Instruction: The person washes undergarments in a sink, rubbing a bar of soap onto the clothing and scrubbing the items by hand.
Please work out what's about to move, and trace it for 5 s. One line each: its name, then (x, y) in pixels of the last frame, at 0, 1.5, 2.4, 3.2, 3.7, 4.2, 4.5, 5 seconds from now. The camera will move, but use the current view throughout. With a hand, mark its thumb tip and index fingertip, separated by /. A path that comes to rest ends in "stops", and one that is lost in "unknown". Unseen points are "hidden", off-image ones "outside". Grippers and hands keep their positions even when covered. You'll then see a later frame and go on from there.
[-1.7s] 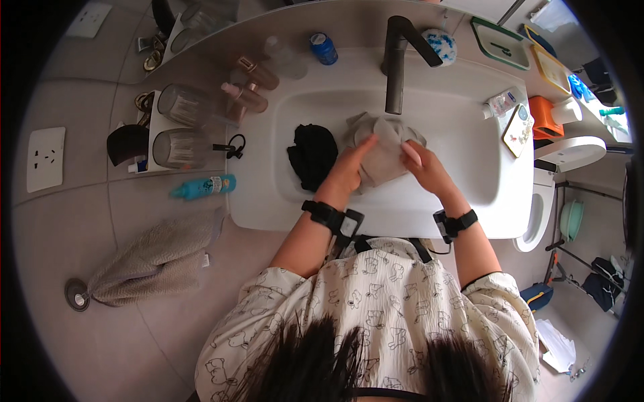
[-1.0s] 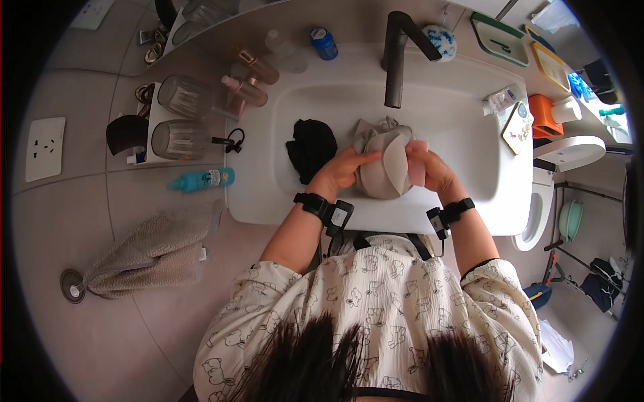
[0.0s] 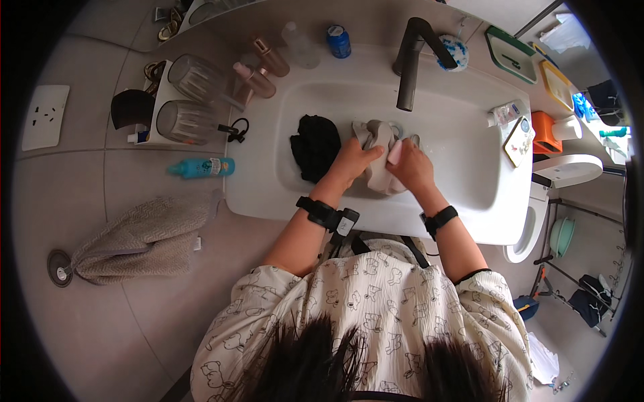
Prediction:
beige bra: (381, 153) (378, 156) (399, 154) (406, 185) (412, 176) (424, 180) (402, 171) (389, 169)
pink soap bar: (395, 152) (421, 155) (464, 142) (432, 156) (451, 139) (396, 146) (431, 138) (415, 143)
left hand: (382, 150)/(380, 148) (368, 155)/(369, 148) (379, 155)/(388, 147) (401, 173)/(395, 127) (402, 148)/(404, 145) (403, 146)/(405, 136) (393, 133)/(402, 128) (379, 124)/(399, 134)
right hand: (389, 161)/(402, 149) (406, 154)/(402, 138) (452, 137)/(450, 136) (415, 166)/(414, 155) (441, 137)/(448, 127) (387, 139)/(400, 126) (420, 135)/(422, 126) (411, 135)/(400, 139)

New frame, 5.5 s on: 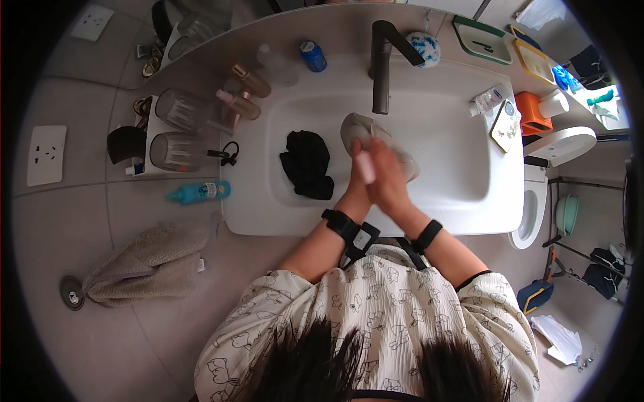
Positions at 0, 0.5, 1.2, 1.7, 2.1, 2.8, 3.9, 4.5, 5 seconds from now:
beige bra: (374, 139) (375, 146) (373, 159) (380, 160) (361, 151) (379, 171) (375, 142) (385, 138) (385, 148)
pink soap bar: (366, 167) (383, 166) (396, 156) (418, 137) (394, 163) (397, 157) (398, 122) (414, 146) (360, 180)
left hand: (362, 146)/(386, 145) (358, 155)/(378, 147) (361, 151)/(381, 145) (356, 148)/(384, 148) (331, 136)/(362, 127) (351, 156)/(389, 141) (378, 141)/(401, 141) (378, 138)/(394, 129) (369, 150)/(390, 151)
right hand: (369, 169)/(377, 146) (356, 181)/(361, 154) (383, 161)/(392, 145) (401, 141)/(397, 139) (389, 163)/(373, 164) (390, 168)/(378, 166) (391, 128)/(399, 125) (406, 141)/(396, 135) (363, 189)/(369, 169)

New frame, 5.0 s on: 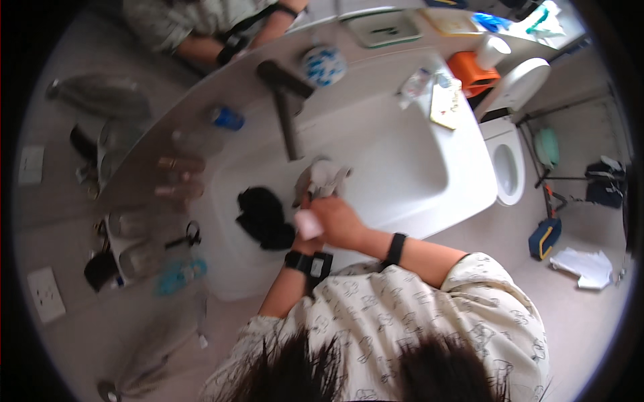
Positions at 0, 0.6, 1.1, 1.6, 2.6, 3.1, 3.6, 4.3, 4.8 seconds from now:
beige bra: (322, 181) (321, 179) (318, 158) (304, 168) (318, 178) (323, 185) (296, 197) (321, 171) (317, 173)
pink soap bar: (308, 224) (314, 156) (340, 158) (333, 183) (323, 155) (344, 158) (392, 37) (385, 30) (385, 30)
left hand: (309, 189)/(331, 179) (312, 176)/(328, 166) (324, 171)/(331, 161) (300, 175)/(303, 165) (311, 183)/(318, 173) (299, 188)/(311, 175) (295, 200)/(298, 193) (326, 184)/(328, 173) (335, 170)/(345, 156)
right hand: (314, 230)/(312, 210) (317, 169)/(321, 151) (329, 159)/(333, 153) (325, 184)/(320, 199) (317, 165)/(323, 157) (340, 166)/(340, 159) (390, 34)/(371, 38) (336, 147)/(335, 138) (332, 156)/(334, 151)

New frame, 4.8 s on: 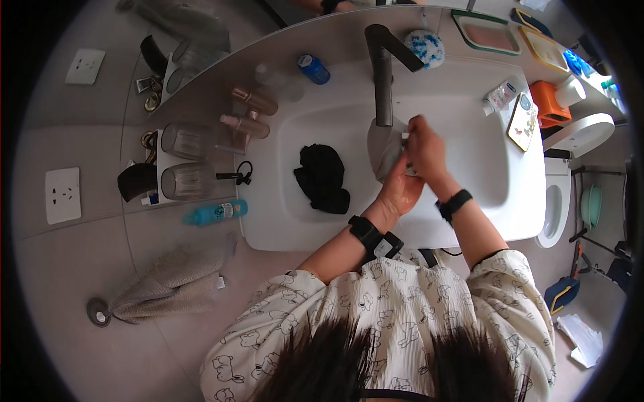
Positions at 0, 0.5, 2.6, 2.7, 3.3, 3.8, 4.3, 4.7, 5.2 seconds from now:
beige bra: (387, 149) (374, 152) (382, 153) (377, 149) (395, 164) (401, 158) (423, 174) (388, 158) (376, 146)
left hand: (406, 151)/(418, 141) (382, 155)/(397, 147) (386, 154)/(398, 150) (375, 148)/(390, 146) (418, 202)/(403, 196) (361, 151)/(389, 146) (380, 147)/(384, 146) (365, 155)/(386, 149) (369, 152)/(384, 145)
right hand: (407, 137)/(409, 132) (374, 153)/(378, 141) (398, 147)/(399, 132) (396, 149)/(395, 135) (408, 152)/(407, 154) (429, 153)/(416, 145) (479, 161)/(470, 149) (374, 168)/(388, 136) (379, 146)/(387, 137)

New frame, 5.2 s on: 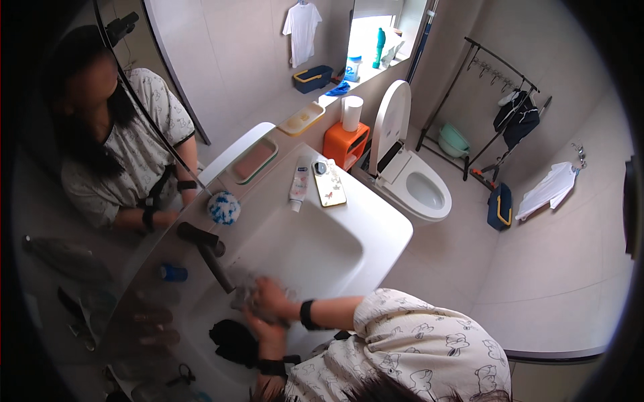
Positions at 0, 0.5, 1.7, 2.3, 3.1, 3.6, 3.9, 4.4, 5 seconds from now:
beige bra: (252, 295) (258, 294) (251, 300) (259, 292) (254, 292) (253, 301) (256, 300) (263, 302) (259, 295)
left hand: (249, 304)/(256, 291) (247, 304)/(258, 293) (244, 309)/(259, 293) (260, 295)/(267, 281) (262, 295)/(272, 282) (241, 300)/(250, 284) (258, 300)/(262, 289) (265, 304)/(271, 293) (252, 296)/(261, 284)
right hand: (253, 294)/(254, 283) (248, 309)/(244, 287) (254, 300)/(247, 289) (254, 284)/(256, 272) (248, 287)/(253, 273) (260, 310)/(254, 298) (247, 302)/(248, 290) (263, 322)/(258, 306) (253, 291)/(262, 281)

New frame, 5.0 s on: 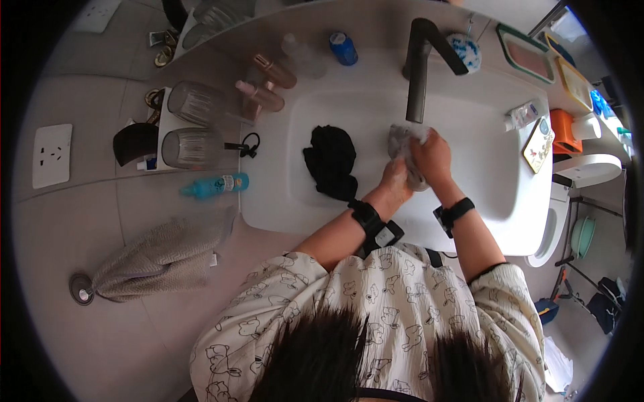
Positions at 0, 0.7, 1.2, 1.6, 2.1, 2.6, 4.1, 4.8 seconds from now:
beige bra: (406, 151) (415, 165) (419, 162) (415, 161) (412, 156) (419, 172) (436, 154) (416, 160)
left hand: (400, 144)/(416, 145) (405, 159)/(415, 157) (411, 138)/(423, 145) (389, 135)/(389, 136) (396, 155)/(406, 148) (408, 146)/(423, 150) (418, 160)/(441, 190) (416, 148)/(426, 148)
right hand: (408, 143)/(421, 144) (418, 142)/(427, 138) (429, 159)/(430, 153) (436, 142)/(437, 137) (384, 164)/(388, 157) (428, 138)/(429, 143) (452, 145)/(443, 133) (434, 141)/(434, 136)

